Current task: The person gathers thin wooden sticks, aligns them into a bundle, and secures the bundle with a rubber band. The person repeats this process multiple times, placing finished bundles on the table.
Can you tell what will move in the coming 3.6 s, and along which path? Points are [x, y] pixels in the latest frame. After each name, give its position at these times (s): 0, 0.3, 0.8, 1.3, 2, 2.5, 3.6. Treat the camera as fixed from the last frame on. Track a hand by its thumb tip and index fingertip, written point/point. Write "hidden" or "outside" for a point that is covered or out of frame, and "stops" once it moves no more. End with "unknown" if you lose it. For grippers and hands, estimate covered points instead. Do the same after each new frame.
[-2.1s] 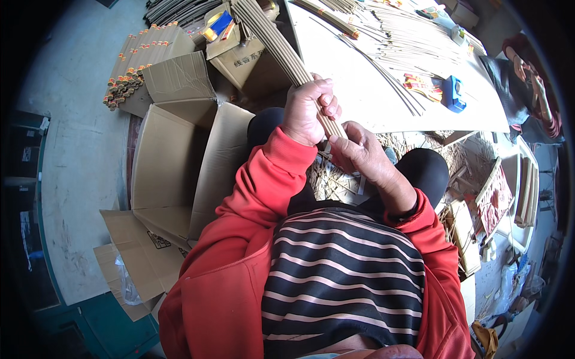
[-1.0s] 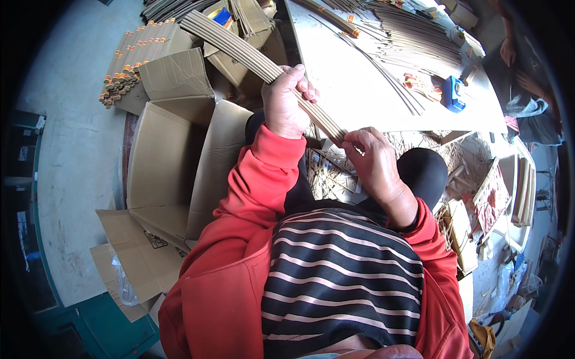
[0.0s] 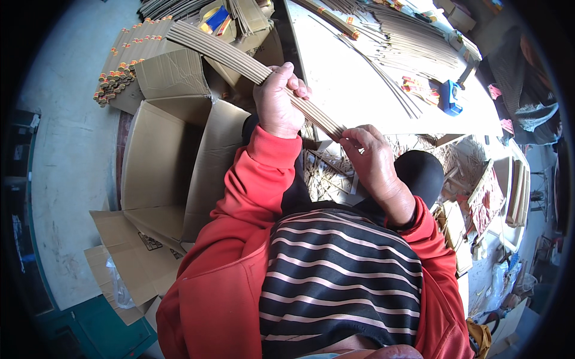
bundle of thin wooden sticks: [264, 76] [264, 76] [233, 71] [217, 70] [302, 70] [307, 73] [312, 104]
single thin wooden stick: hidden hidden [335, 123] [382, 99] [375, 75] stops
left hand: [287, 64]/[282, 78] [290, 65]/[284, 80] [239, 50]/[240, 65] [214, 50]/[215, 63] [327, 67]/[320, 76] [320, 63]/[323, 80] [297, 40]/[295, 57]
right hand: [344, 144]/[347, 137] [342, 146]/[346, 139] [387, 158]/[389, 155] [430, 147]/[433, 148] [322, 135]/[341, 122] [326, 138]/[336, 142] [317, 163]/[325, 163]

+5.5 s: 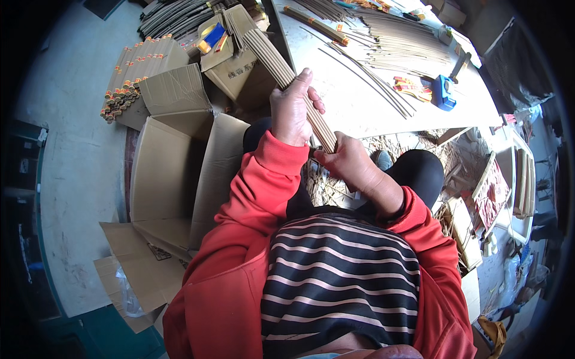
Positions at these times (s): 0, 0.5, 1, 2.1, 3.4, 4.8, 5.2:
bundle of thin wooden sticks: [304, 101] [302, 98] [305, 96] [323, 105] [331, 123] [329, 111] [339, 122]
left hand: [307, 69]/[307, 86] [303, 68]/[304, 83] [315, 71]/[309, 79] [336, 81]/[330, 87] [315, 54]/[312, 64] [331, 73]/[331, 94] [338, 77]/[335, 93]
right hand: [316, 157]/[328, 154] [318, 150]/[331, 145] [322, 147]/[333, 146] [328, 157]/[337, 155] [334, 174]/[339, 172] [336, 161]/[341, 157] [338, 173]/[347, 172]

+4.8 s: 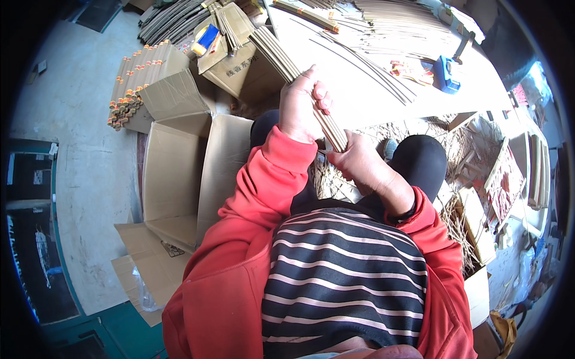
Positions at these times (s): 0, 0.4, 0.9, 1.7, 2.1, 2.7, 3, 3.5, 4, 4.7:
bundle of thin wooden sticks: [315, 104] [323, 115] [314, 109] [318, 109] [314, 109] [311, 106] [313, 110] [307, 103] [305, 102] [308, 110]
left hand: [312, 65]/[313, 86] [317, 67]/[317, 85] [312, 69]/[307, 89] [310, 67]/[316, 79] [309, 67]/[312, 82] [311, 69]/[307, 84] [311, 70]/[307, 83] [308, 69]/[304, 81] [307, 70]/[302, 75] [305, 73]/[300, 76]
right hand: [328, 155]/[334, 150] [327, 168]/[337, 167] [323, 162]/[328, 157] [322, 160]/[326, 158] [318, 161]/[326, 155] [320, 158]/[328, 152] [316, 160]/[325, 161] [322, 151]/[332, 150] [325, 149]/[332, 146] [320, 158]/[325, 154]

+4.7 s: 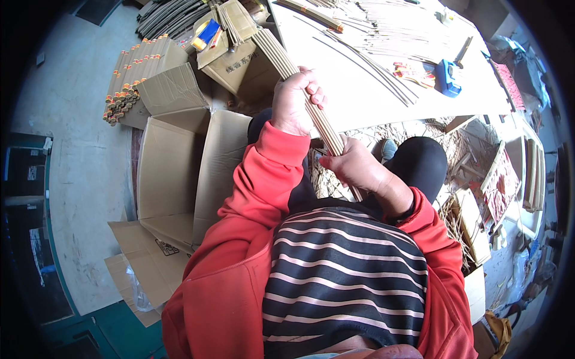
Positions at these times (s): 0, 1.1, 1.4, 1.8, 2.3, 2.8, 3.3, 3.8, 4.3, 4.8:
bundle of thin wooden sticks: [313, 108] [307, 99] [306, 97] [300, 95] [306, 100] [308, 102] [313, 98] [300, 89] stops
single thin wooden stick: [364, 67] [364, 67] [364, 67] [364, 67] [364, 67] [364, 67] [364, 67] [364, 67] [357, 42] [317, 89]
left hand: [313, 71]/[307, 74] [309, 72]/[306, 70] [317, 82]/[311, 78] [314, 80]/[308, 76] [313, 78]/[310, 76] [317, 76]/[311, 75] [307, 64]/[306, 82] [290, 61]/[296, 73] stops
right hand: [323, 157]/[328, 153] [322, 154]/[328, 150] [323, 154]/[332, 150] [321, 159]/[329, 157] [320, 167]/[332, 166] [323, 163]/[327, 159] [327, 151]/[333, 155] [388, 86]/[391, 83] [385, 76]/[389, 75] [334, 114]/[330, 99]

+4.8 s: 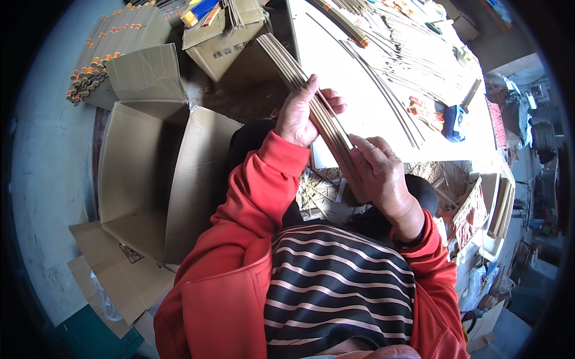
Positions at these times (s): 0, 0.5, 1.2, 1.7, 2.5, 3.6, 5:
bundle of thin wooden sticks: [322, 115] [320, 116] [316, 107] [365, 66] [360, 76] [350, 71] [335, 113]
left hand: [310, 75]/[324, 90] [312, 76]/[316, 91] [327, 66]/[319, 72] [427, 87]/[413, 81] [403, 65]/[392, 57] [405, 81]/[386, 84] [362, 89]/[351, 110]
right hand: [354, 156]/[355, 138] [342, 158]/[341, 137] [331, 174]/[340, 169] [340, 112]/[352, 108] [339, 137]/[349, 132] [335, 128]/[345, 119] [331, 181]/[334, 175]

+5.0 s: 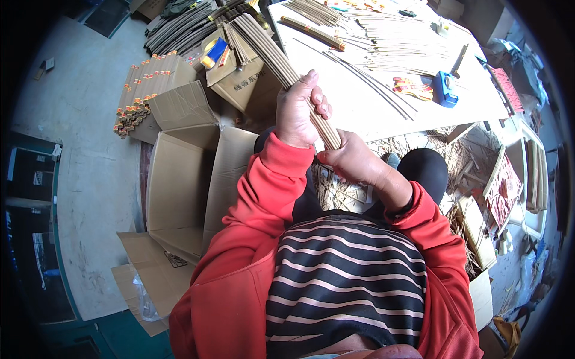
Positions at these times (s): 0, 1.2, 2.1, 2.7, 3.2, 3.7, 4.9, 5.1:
bundle of thin wooden sticks: [304, 97] [304, 98] [303, 116] [302, 112] [301, 118] [301, 119] [326, 129] [328, 128]
left hand: [311, 73]/[310, 90] [311, 75]/[305, 89] [290, 70]/[286, 91] [291, 67]/[290, 75] [278, 59]/[273, 71] [270, 55]/[267, 65] [305, 60]/[297, 62] [309, 61]/[300, 62]
right hand: [321, 153]/[327, 150] [320, 152]/[327, 147] [321, 176]/[325, 174] [317, 167]/[322, 164] [322, 170]/[325, 165] [328, 174]/[328, 165] [309, 150]/[318, 150] [315, 143]/[320, 137]

